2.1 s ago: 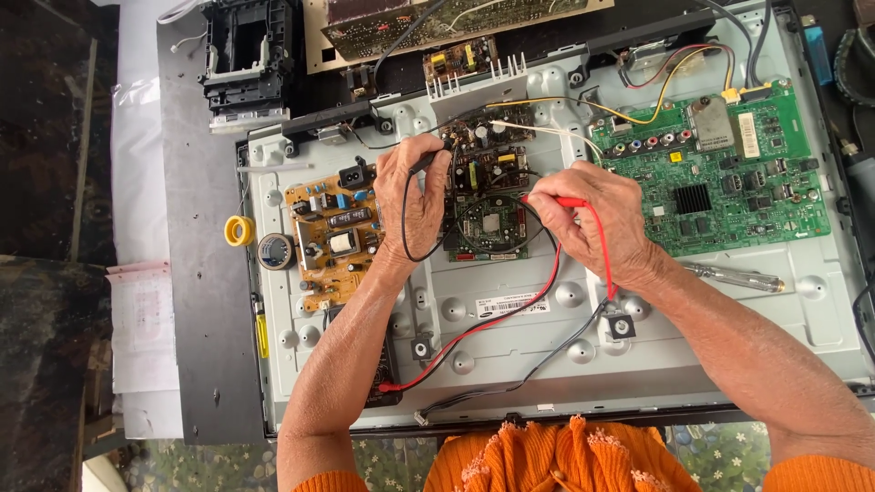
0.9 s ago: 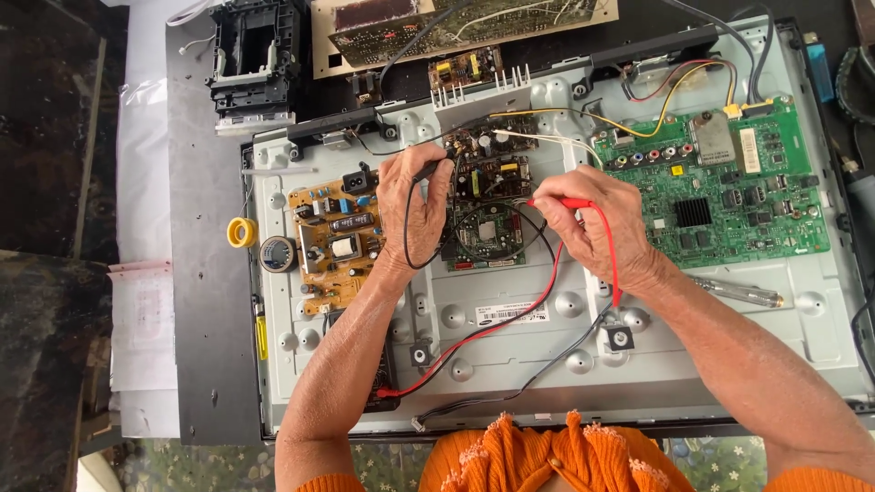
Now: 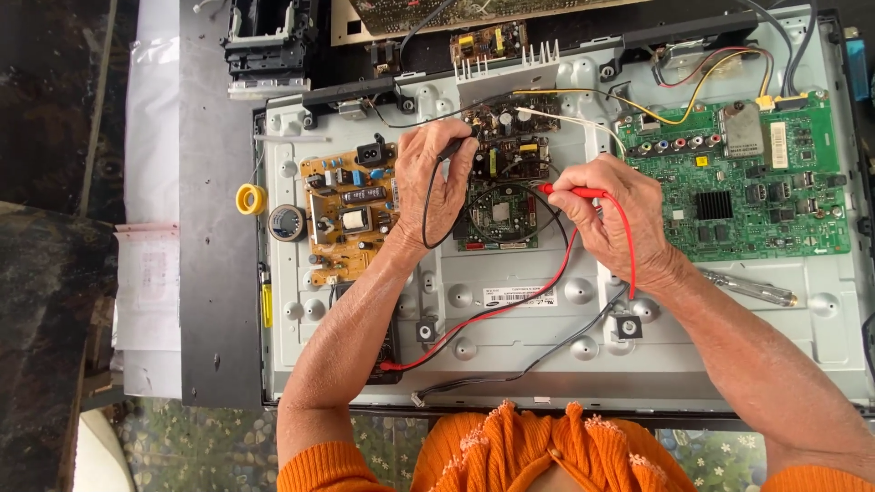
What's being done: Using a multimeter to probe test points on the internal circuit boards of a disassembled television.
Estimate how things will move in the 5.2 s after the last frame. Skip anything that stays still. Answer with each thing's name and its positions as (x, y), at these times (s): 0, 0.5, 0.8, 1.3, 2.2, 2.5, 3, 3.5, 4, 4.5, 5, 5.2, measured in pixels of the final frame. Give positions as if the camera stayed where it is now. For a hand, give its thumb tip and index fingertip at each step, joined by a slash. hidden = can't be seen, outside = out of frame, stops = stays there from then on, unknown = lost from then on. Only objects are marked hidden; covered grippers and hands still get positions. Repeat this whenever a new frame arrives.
red multimeter probe: (578, 191) (582, 191) (576, 195) (580, 193) (589, 192) (596, 194) (736, 127) (874, 92) (870, 86) outside (854, 98) outside
left hand: (471, 140)/(472, 133) (469, 140)/(469, 134) (467, 138)/(470, 135) (471, 141)/(470, 136) (470, 148)/(475, 143) (473, 149)/(474, 145) (478, 156)/(481, 142) (478, 149)/(481, 150) (476, 148)/(480, 151) (476, 148)/(479, 149) (477, 145)/(477, 144) (459, 145)/(463, 136)
right hand: (551, 189)/(557, 186) (556, 189)/(561, 189) (553, 190)/(556, 191) (557, 184)/(560, 187) (565, 183)/(569, 184) (572, 182)/(574, 187) (747, 120)/(726, 124) outside/(870, 88) outside/(855, 92) outside/(860, 95) outside/(856, 101) outside

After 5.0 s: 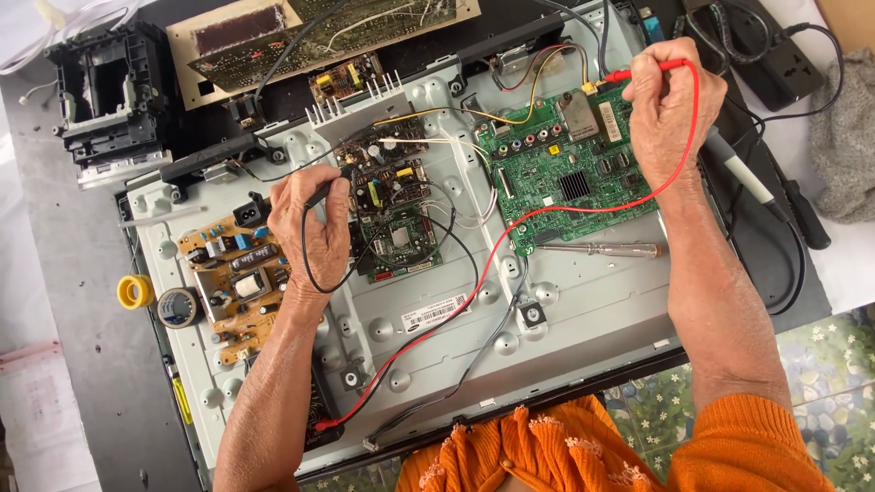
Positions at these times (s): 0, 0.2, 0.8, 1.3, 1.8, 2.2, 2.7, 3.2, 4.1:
red multimeter probe: (640, 71) (654, 64) (622, 125) (598, 173) (523, 337) (620, 312) (597, 277) (577, 269) (581, 267)
black multimeter probe: (319, 194) (300, 196) (298, 204) (230, 383) (317, 491) (332, 476) (319, 464) (279, 486) outside
left hand: (339, 182)/(341, 180) (319, 188)/(322, 177) (320, 199)/(328, 189) (249, 360)/(244, 356) (327, 487)/(322, 470) (336, 479)/(334, 461) (320, 479)/(315, 470) outside/(273, 481) outside/(294, 482)
right hand: (649, 49)/(643, 73) (668, 46)/(656, 64) unknown

